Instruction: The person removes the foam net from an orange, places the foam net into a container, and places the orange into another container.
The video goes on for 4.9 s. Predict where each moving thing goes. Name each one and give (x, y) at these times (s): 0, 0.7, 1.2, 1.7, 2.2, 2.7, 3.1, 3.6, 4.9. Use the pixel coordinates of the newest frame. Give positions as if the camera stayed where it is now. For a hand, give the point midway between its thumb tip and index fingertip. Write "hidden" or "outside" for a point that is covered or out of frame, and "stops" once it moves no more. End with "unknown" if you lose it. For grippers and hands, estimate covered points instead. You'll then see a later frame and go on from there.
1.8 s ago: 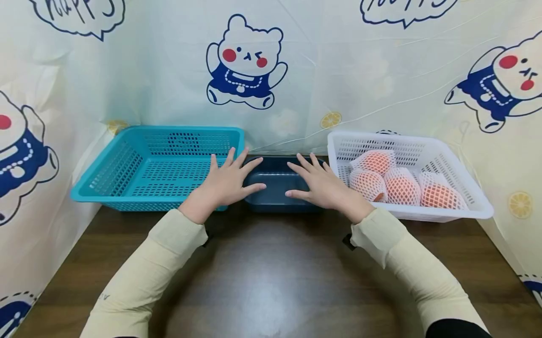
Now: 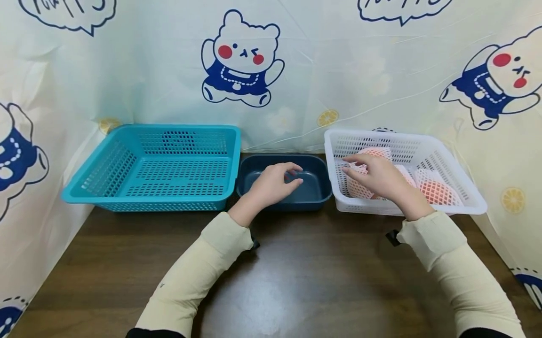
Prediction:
orange: (361, 186) (361, 186) (362, 183) (360, 184) (361, 182) (361, 178) (361, 175) (357, 171) (328, 185)
white foam net: (359, 184) (359, 184) (360, 182) (357, 183) (357, 181) (357, 177) (356, 174) (354, 170) (324, 186)
left hand: (295, 176) (320, 175) (323, 176) (327, 179) (327, 180) (327, 179) (326, 180) (324, 183) (286, 191)
right hand: (336, 165) (348, 166) (348, 174) (348, 181) (347, 180) (349, 179) (349, 175) (345, 171) (314, 183)

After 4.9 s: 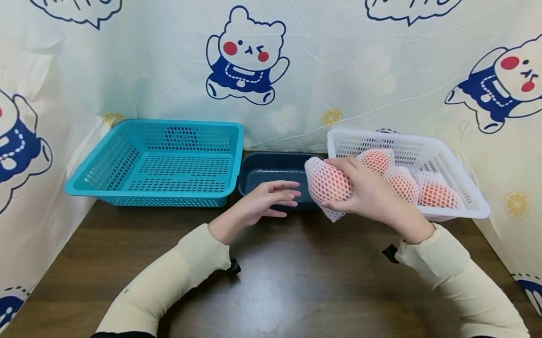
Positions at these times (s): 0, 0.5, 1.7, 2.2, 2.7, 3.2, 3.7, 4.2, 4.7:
orange: (331, 185) (312, 208) (292, 236) (295, 243) (297, 248) (295, 248) (287, 245) (281, 242) (279, 242)
white foam net: (328, 186) (309, 210) (291, 237) (294, 241) (296, 245) (294, 243) (287, 239) (281, 234) (279, 234)
left hand: (288, 189) (279, 201) (271, 220) (276, 223) (277, 232) (274, 227) (271, 217) (273, 222) (269, 224)
right hand: (317, 182) (298, 207) (279, 227) (284, 223) (285, 225) (286, 233) (283, 226) (285, 232) (279, 237)

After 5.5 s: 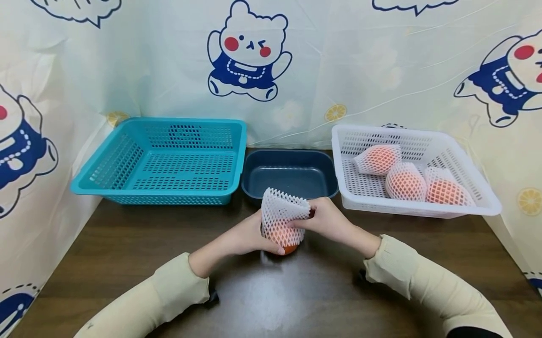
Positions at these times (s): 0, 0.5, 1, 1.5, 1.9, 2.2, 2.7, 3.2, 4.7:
orange: (284, 237) (285, 238) (285, 236) (286, 236) (286, 236) (285, 236) (282, 234) (275, 226) (203, 174)
white foam net: (284, 217) (277, 206) (278, 168) (271, 172) (269, 177) (270, 178) (267, 181) (269, 174) (269, 174)
left hand: (278, 228) (283, 231) (284, 233) (285, 233) (284, 234) (283, 234) (281, 231) (276, 222) (199, 163)
right hand: (281, 222) (276, 208) (273, 172) (267, 172) (266, 176) (269, 171) (270, 182) (270, 174) (234, 171)

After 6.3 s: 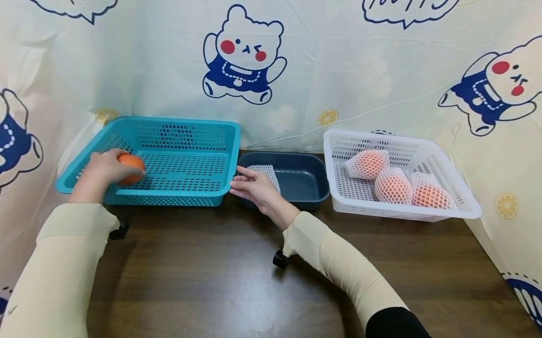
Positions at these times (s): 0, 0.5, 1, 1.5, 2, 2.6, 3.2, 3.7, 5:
orange: (128, 170) (127, 173) (125, 177) (131, 175) (140, 169) (134, 172) stops
right hand: (226, 174) (226, 174) (226, 174) (227, 175) (229, 177) (238, 182) (266, 180) (299, 178) (386, 165)

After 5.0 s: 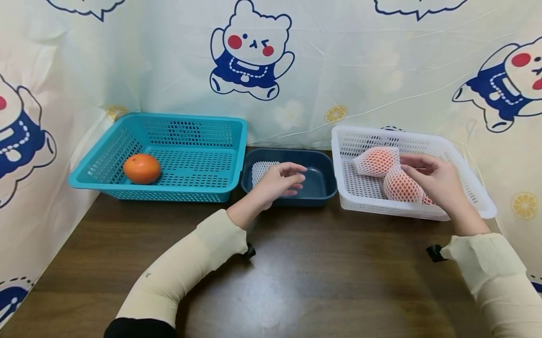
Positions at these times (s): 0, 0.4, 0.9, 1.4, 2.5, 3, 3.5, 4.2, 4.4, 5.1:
orange: (402, 186) (402, 186) (402, 186) (401, 185) (403, 174) (395, 165) (383, 160) (350, 176) (337, 182) (304, 212)
white foam net: (401, 184) (401, 184) (401, 184) (400, 184) (401, 176) (393, 168) (381, 162) (350, 178) (336, 184) (303, 214)
left hand: (298, 174) (312, 174) (325, 178) (330, 179) (331, 179) (330, 180) (325, 183) (295, 192) (285, 194) (272, 206)
right hand: (396, 162) (405, 164) (400, 171) (392, 184) (396, 173) (385, 166) (371, 161) (339, 176) (328, 184) (294, 210)

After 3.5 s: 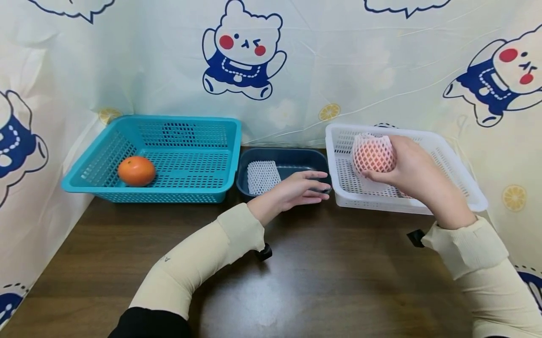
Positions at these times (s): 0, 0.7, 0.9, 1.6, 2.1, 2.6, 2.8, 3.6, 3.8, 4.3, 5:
orange: (374, 157) (342, 173) (329, 180) (299, 210) (286, 219) (287, 223) (287, 226) (284, 230) stops
white foam net: (373, 159) (342, 175) (328, 182) (297, 213) (286, 222) (286, 226) (287, 228) (284, 227) stops
left hand: (319, 181) (290, 191) (280, 192) (267, 205) (268, 213) (270, 214) (271, 214) (269, 212) (274, 214) stops
right hand: (364, 158) (333, 173) (322, 182) (289, 209) (277, 220) (281, 217) (282, 215) (284, 224) stops

